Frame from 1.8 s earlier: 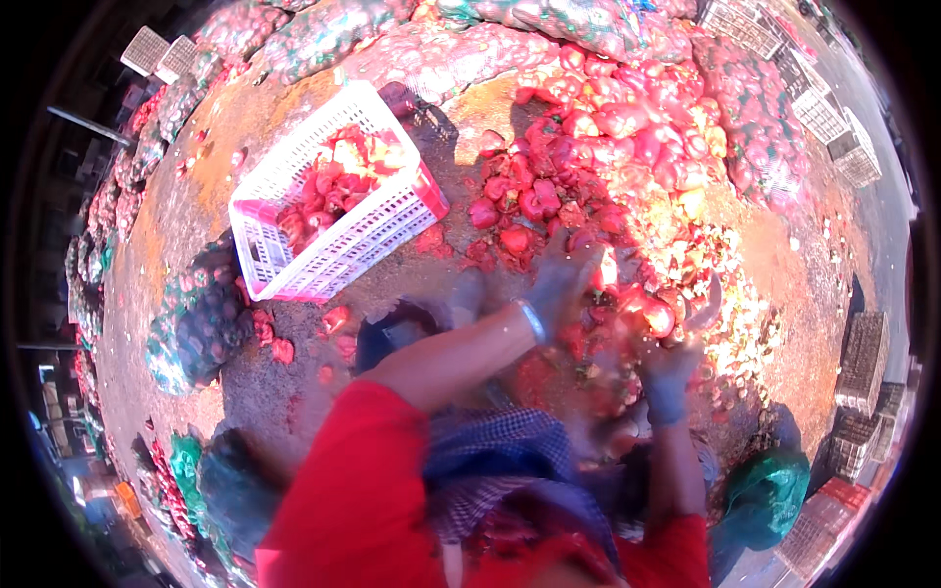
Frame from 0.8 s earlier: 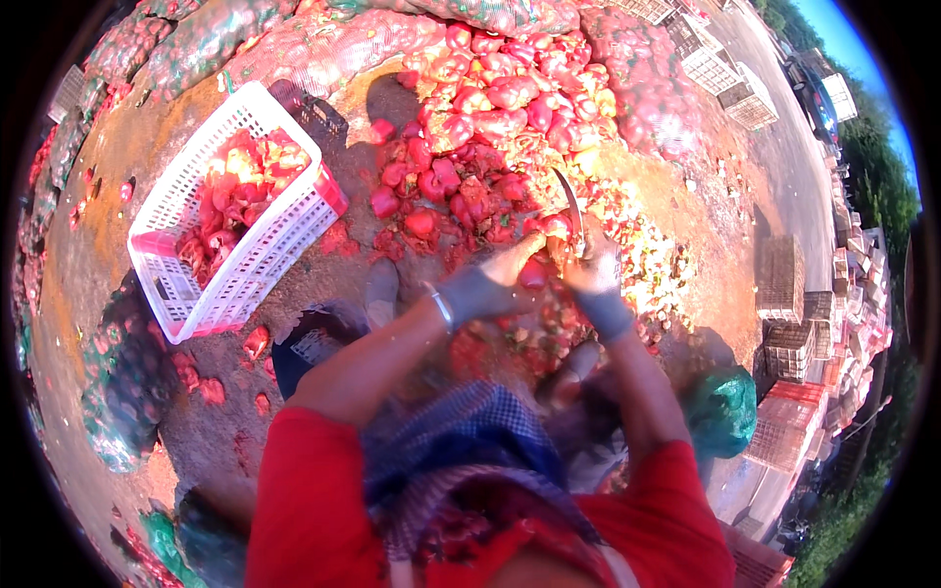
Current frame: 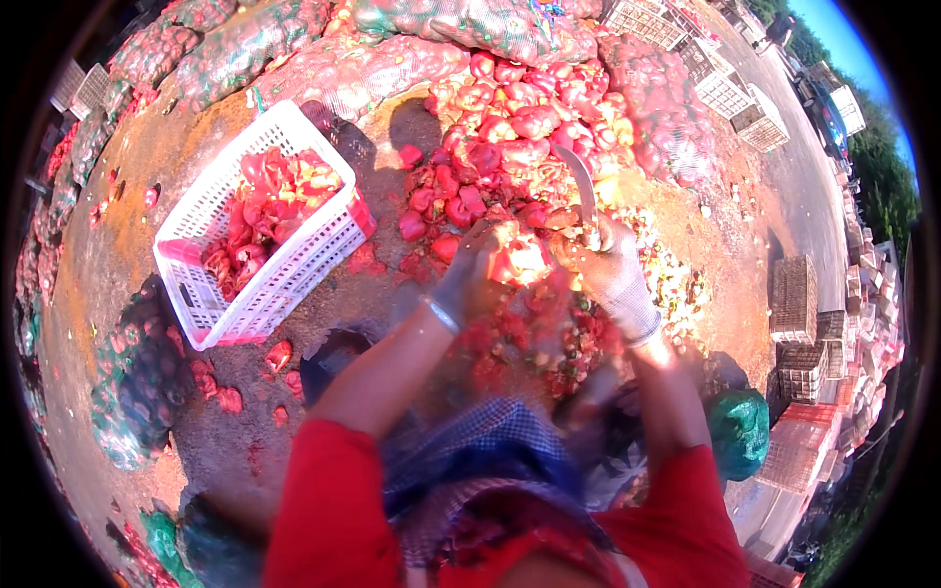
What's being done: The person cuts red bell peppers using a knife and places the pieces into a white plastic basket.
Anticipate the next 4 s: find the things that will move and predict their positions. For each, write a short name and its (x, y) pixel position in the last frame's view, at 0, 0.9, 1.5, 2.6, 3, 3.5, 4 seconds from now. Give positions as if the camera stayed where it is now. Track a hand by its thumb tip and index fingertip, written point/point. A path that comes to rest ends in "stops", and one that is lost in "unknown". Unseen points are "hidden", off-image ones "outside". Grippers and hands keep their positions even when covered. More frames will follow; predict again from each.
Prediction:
curved knife: (584, 191) (591, 207) (596, 218) (644, 232) (708, 281) (691, 258) (672, 262)
red bell pepper: (519, 256) (568, 255) (543, 254) hidden hidden hidden hidden
left hand: (529, 285)/(519, 231) (580, 264)/(578, 231) (552, 252)/(548, 230) (439, 195)/(442, 178) (208, 283)/(216, 282) (282, 363)/(281, 373) (303, 357)/(293, 361)
right hand: (554, 239)/(551, 222) (586, 287)/(575, 280) (552, 282)/(549, 254) (609, 271)/(610, 253) (682, 295)/(683, 297) (668, 277)/(670, 279) (646, 282)/(649, 281)

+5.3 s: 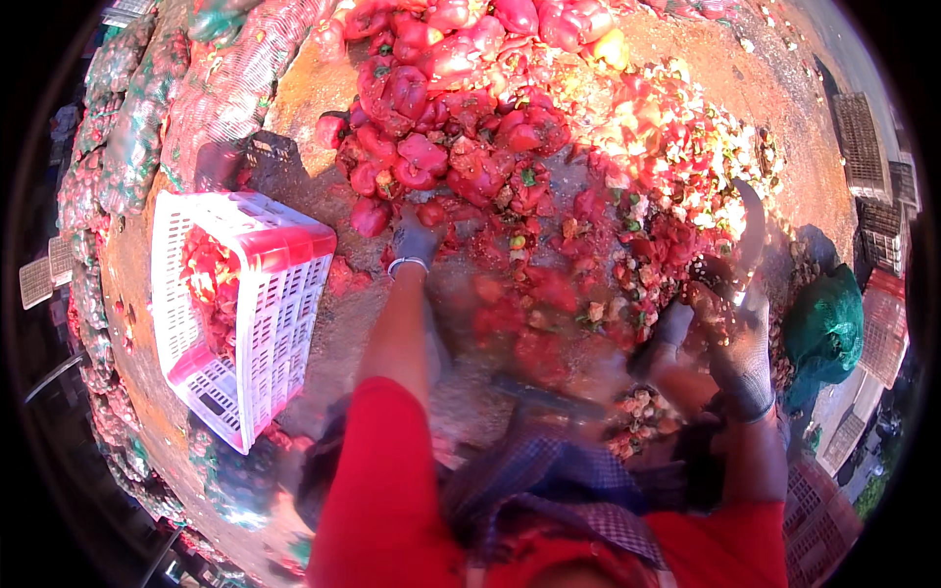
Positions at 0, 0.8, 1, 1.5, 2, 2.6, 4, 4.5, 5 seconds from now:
curved knife: (750, 235) (618, 294) (635, 299) (578, 305) (674, 285) (702, 250) (389, 223) (581, 276) (718, 269)
orange-red bell pepper: (431, 215) (567, 282) (588, 285) (555, 251) (596, 304) (600, 312) (407, 321) (571, 335) (648, 333)
left hand: (443, 228)/(416, 209) (580, 317)/(559, 244) (595, 321)/(579, 253) (576, 287)/(511, 221) (589, 346)/(580, 275) (596, 343)/(582, 285) (376, 346)/(423, 252) (553, 306)/(569, 287) (627, 342)/(632, 290)
right hand: (695, 298)/(703, 264) (599, 360)/(604, 308) (608, 363)/(612, 308) (586, 371)/(587, 321) (628, 379)/(661, 280) (643, 352)/(646, 307) (426, 327)/(436, 249) (596, 344)/(628, 303) (679, 372)/(661, 332)

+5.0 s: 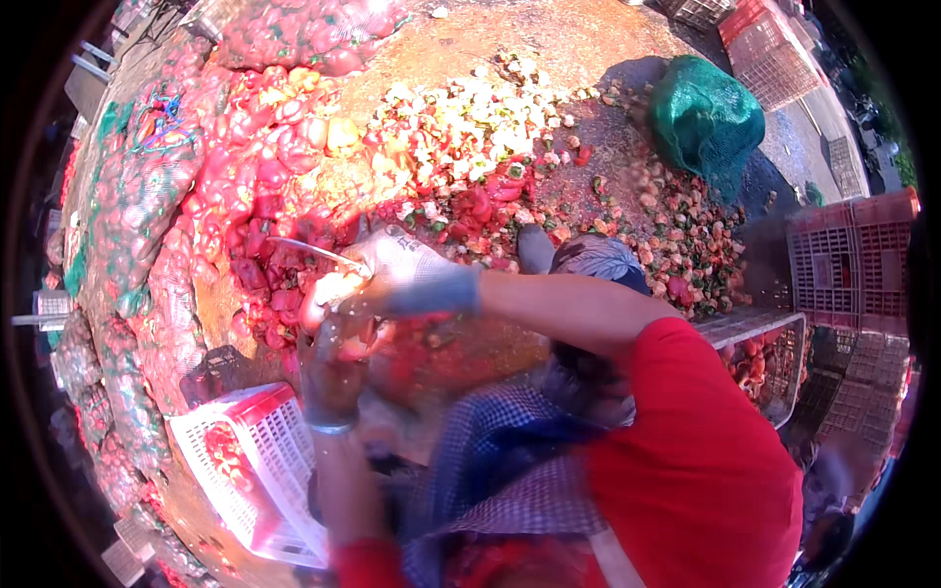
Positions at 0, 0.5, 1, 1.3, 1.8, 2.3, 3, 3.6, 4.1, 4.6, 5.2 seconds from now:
curved knife: (324, 253) (342, 221) (348, 224) (354, 224) (327, 287) (323, 276) (328, 277) (345, 191) (388, 267) (406, 231) (406, 222)
orange-red bell pepper: (343, 309) (340, 322) (341, 317) (335, 308) (330, 320) (321, 320) (325, 315) (296, 329) hidden hidden hidden
left hand: (337, 322)/(342, 293) (335, 324)/(338, 290) (347, 311)/(339, 286) (352, 315)/(327, 292) (336, 315)/(319, 291) (326, 327)/(324, 306) (334, 314)/(328, 296) (325, 342)/(302, 316) (253, 375)/(253, 366) (350, 286)/(313, 295) (346, 300)/(321, 304)
right hand: (344, 315)/(348, 302) (344, 304)/(346, 297) (358, 319)/(336, 284) (351, 309)/(335, 281) (354, 309)/(339, 277) (344, 309)/(336, 288) (357, 315)/(358, 275) (347, 252)/(341, 238) (408, 306)/(397, 287) (406, 301)/(397, 285) (404, 293)/(399, 273)

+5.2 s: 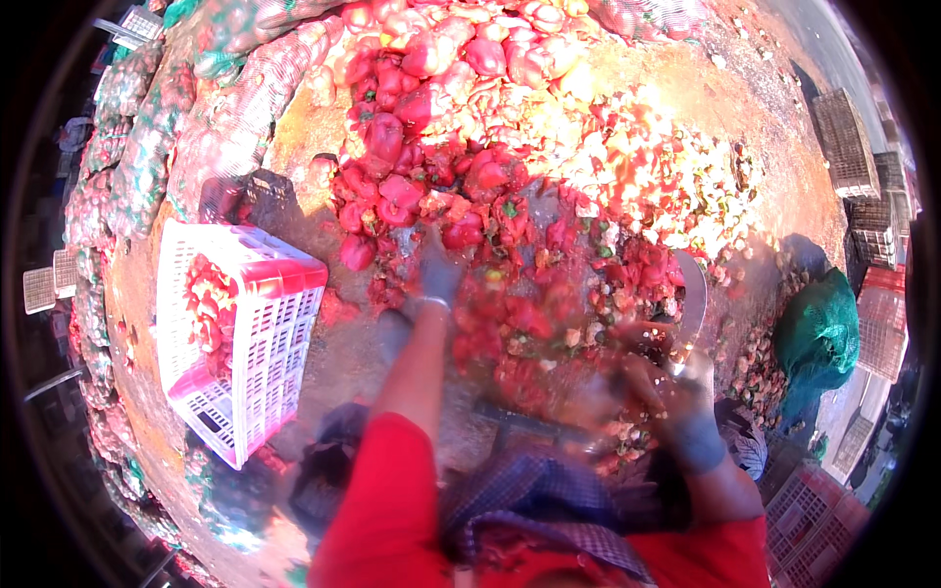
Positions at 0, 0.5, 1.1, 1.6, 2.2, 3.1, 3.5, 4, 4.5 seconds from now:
curved knife: (691, 304) (696, 303) (604, 292) (559, 339) (551, 323) (593, 299) (578, 325) (592, 326) (625, 293)
large red bell pepper: (462, 232) (458, 218) (474, 250) (507, 306) (518, 307) (528, 308) (549, 363) (543, 385) (552, 373)
left hand: (466, 244)/(438, 227) (472, 233)/(437, 206) (487, 294)/(441, 229) (514, 350)/(460, 286) (528, 348)/(499, 283) (526, 355)/(479, 268) (534, 392)/(524, 326) (531, 428)/(513, 321) (528, 433)/(501, 319)
right hand: (631, 366)/(632, 334) (631, 362)/(630, 339) (580, 353)/(582, 326) (557, 394)/(557, 366) (558, 374)/(554, 341) (567, 382)/(593, 294) (570, 404)/(588, 297) (590, 386)/(587, 316) (608, 359)/(601, 302)

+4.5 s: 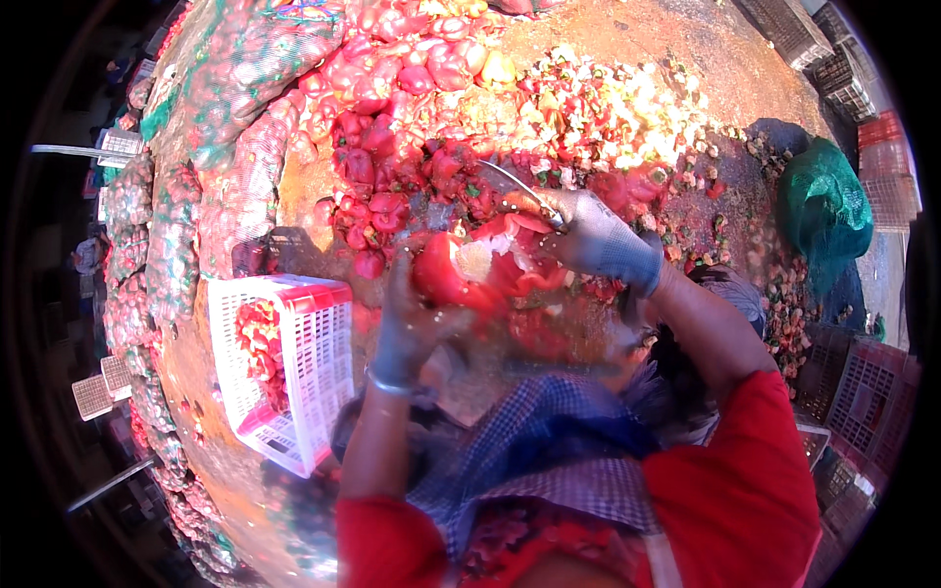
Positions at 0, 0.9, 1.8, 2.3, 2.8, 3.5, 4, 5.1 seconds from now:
curved knife: (522, 188) (227, 159) (527, 172) (511, 192) (498, 217) (481, 235) (492, 200) (497, 187)
large red bell pepper: (485, 265) (239, 250) (512, 237) (495, 251) (493, 265) (457, 258) (462, 249) (447, 241)
left hand: (477, 313)/(432, 235) (353, 252)/(316, 240) (520, 270)/(488, 214) (504, 255)/(486, 209) (486, 261)/(474, 221) (464, 255)/(437, 220) (466, 238)/(429, 202) (413, 242)/(437, 203)
right hand: (534, 244)/(507, 202) (283, 245)/(287, 219) (540, 226)/(518, 240) (522, 251)/(498, 250) (499, 300)/(484, 258) (476, 287)/(469, 245) (478, 280)/(473, 254) (489, 254)/(484, 244)

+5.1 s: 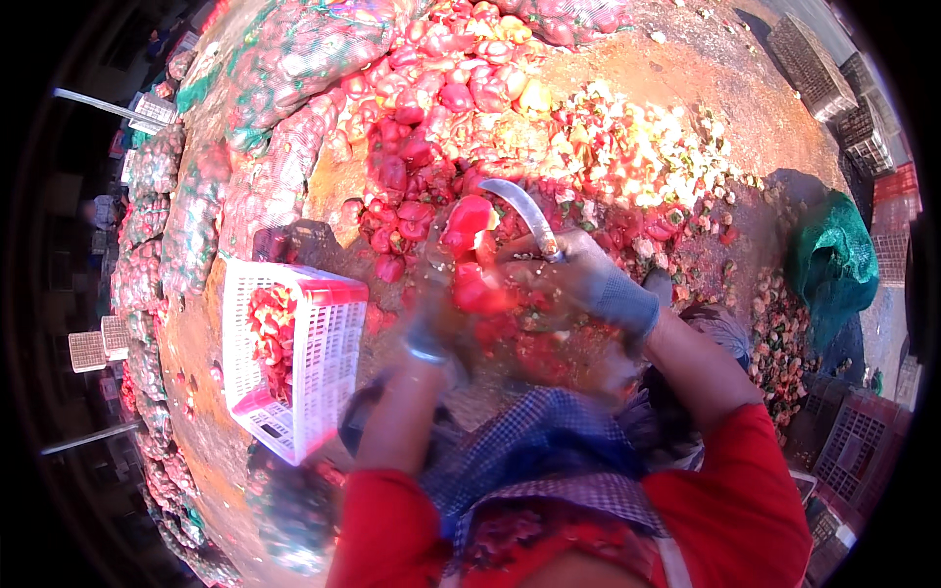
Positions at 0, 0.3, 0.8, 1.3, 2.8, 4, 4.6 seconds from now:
curved knife: (526, 212) (508, 236) (533, 188) (582, 206) (521, 272) (542, 277) (579, 210)
lobed red bell pepper: (416, 219) (416, 219) (416, 219) (416, 219) (484, 259) (497, 254) (474, 261)
left hand: (444, 252)/(468, 219) (464, 256)/(437, 215) (324, 267)/(309, 258) (432, 242)/(406, 232) (500, 292)/(454, 234) (495, 291)/(440, 231) (473, 295)/(457, 232)
right hand: (512, 272)/(508, 263) (498, 286)/(498, 274) (525, 240)/(532, 228) (554, 252)/(546, 247) (548, 296)/(533, 268) (576, 293)/(571, 275) (559, 243)/(561, 204)

